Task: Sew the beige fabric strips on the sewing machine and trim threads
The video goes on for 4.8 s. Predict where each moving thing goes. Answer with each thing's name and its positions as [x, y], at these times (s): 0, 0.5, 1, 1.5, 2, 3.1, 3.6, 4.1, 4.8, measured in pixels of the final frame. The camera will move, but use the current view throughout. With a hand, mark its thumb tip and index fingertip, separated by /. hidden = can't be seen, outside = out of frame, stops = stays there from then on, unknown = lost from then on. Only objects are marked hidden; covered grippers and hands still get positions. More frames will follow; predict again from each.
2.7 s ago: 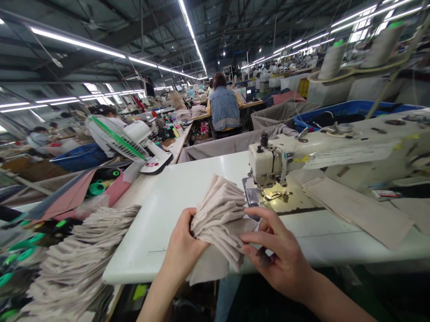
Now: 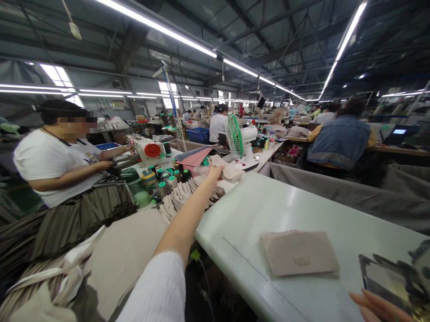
thick bundle of beige fabric strips: [227, 170] [219, 182] [227, 180] [227, 180] [227, 180] [227, 180] hidden hidden hidden
small stack of beige fabric strips: [299, 253] [299, 253] [299, 253] [322, 247] [346, 273] [333, 292] [298, 239] [275, 204] [275, 204]
left hand: [227, 163]/[225, 164] [227, 175]/[225, 171] [294, 216]/[283, 213] [302, 253]/[306, 242] [306, 265]/[315, 261] [297, 270]/[317, 276] unknown

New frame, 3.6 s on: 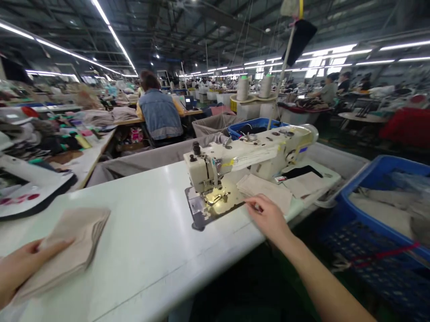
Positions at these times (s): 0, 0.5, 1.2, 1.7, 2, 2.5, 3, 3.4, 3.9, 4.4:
small stack of beige fabric strips: [125, 249] [73, 246] stops
beige fabric strip: [265, 191] [266, 191] [263, 225] [211, 243] [209, 238] [208, 237] [207, 238] [207, 234] [205, 225] [201, 216]
small thread snips: [257, 207] [300, 193] [310, 212] [249, 258] hidden hidden hidden hidden hidden hidden
right hand: [248, 205]/[245, 205] [286, 190]/[289, 194] [286, 210]/[286, 211] [235, 256]/[232, 258] [241, 255]/[229, 258] [239, 253]/[228, 258] [240, 254]/[225, 254] [243, 256]/[224, 254] [240, 254]/[222, 250] [234, 243]/[217, 240]

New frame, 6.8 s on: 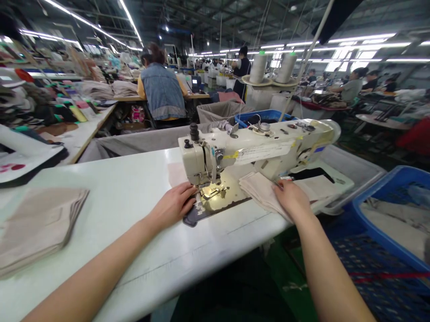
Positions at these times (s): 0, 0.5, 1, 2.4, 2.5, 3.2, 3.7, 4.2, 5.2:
beige fabric strip: [179, 178] [119, 195] [115, 208] stops
beige fabric strip: [265, 192] [279, 219] [220, 264] [198, 236] [197, 236] [197, 233] [194, 222] [191, 210] [184, 192]
small thread snips: hidden hidden [250, 246] [228, 271] [228, 270] [224, 262] [226, 266] [220, 244] [211, 219]
left hand: [195, 199]/[199, 193] [153, 204]/[145, 211] [214, 208]/[215, 221] [197, 196]/[195, 199] [197, 196]/[195, 200] [192, 192]/[191, 194] [206, 267]/[215, 253] [205, 249]/[211, 238] [199, 217]/[204, 213]
right hand: [275, 186]/[275, 185] [290, 198]/[287, 200] [232, 249]/[239, 256] [230, 256]/[217, 258] [230, 256]/[217, 258] [234, 256]/[216, 256] [233, 259]/[211, 249] [226, 241]/[208, 235] [220, 219]/[204, 213]

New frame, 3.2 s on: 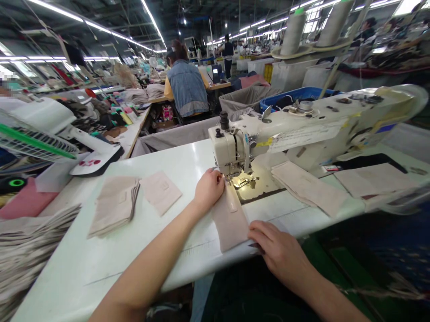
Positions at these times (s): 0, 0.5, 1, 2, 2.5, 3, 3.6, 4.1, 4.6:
beige fabric strip: [230, 218] [226, 208] [222, 196] [215, 179] [211, 173] [210, 168] [189, 173] [175, 188] [175, 188]
beige fabric strip: [310, 187] [310, 187] [310, 187] [310, 187] [310, 187] [297, 180] [301, 183] [258, 241] [235, 236]
small thread snips: [257, 247] [259, 251] [252, 230] [241, 206] [253, 209] hidden hidden [292, 226] [276, 242]
left hand: [221, 180]/[221, 182] [240, 249]/[248, 238] [238, 233]/[243, 224] [230, 204]/[234, 200] [227, 192]/[231, 189] [225, 188]/[231, 185] [205, 191]/[205, 186] [248, 204]/[247, 204] [227, 188]/[224, 193]
right hand: [267, 243]/[248, 241] [267, 246]/[244, 234] [258, 228]/[239, 220] [250, 206]/[234, 200] [260, 208]/[243, 201] [309, 178]/[306, 172] [313, 173]/[312, 176] [288, 219]/[280, 216] [261, 234]/[261, 235]

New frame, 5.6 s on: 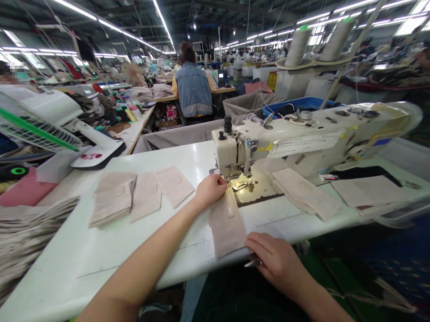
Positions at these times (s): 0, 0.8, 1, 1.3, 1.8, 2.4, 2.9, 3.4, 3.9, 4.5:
beige fabric strip: [226, 223] [227, 220] [225, 208] [224, 208] [221, 197] [218, 184] [215, 177] [212, 171] [209, 170] [206, 181]
small thread snips: [253, 261] [252, 257] [253, 259] [252, 253] [246, 233] [239, 213] [235, 203] [237, 204] [242, 209] [243, 210]
left hand: [224, 186]/[223, 190] [222, 184]/[221, 183] [235, 228]/[236, 230] [234, 250]/[242, 242] [235, 233]/[238, 228] [231, 215]/[235, 210] [228, 202]/[231, 199] [226, 192]/[230, 188] [225, 191]/[229, 187] [200, 174]/[195, 173]
right hand: [259, 253]/[246, 250] [258, 251]/[244, 246] [260, 253]/[243, 245] [259, 250]/[242, 242] [251, 233]/[237, 226] [243, 213]/[234, 209] [239, 202]/[232, 198] [241, 204]/[233, 199] [244, 210]/[236, 202] [245, 210]/[237, 204]

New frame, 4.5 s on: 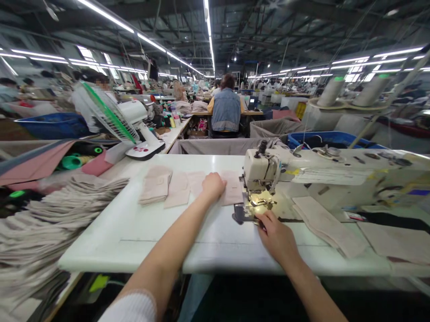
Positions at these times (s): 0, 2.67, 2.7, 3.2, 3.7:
small stack of beige fabric strips: [155, 184] [170, 197] [170, 197] [211, 214] [207, 218]
small thread snips: [259, 224] hidden hidden [244, 232] [242, 252]

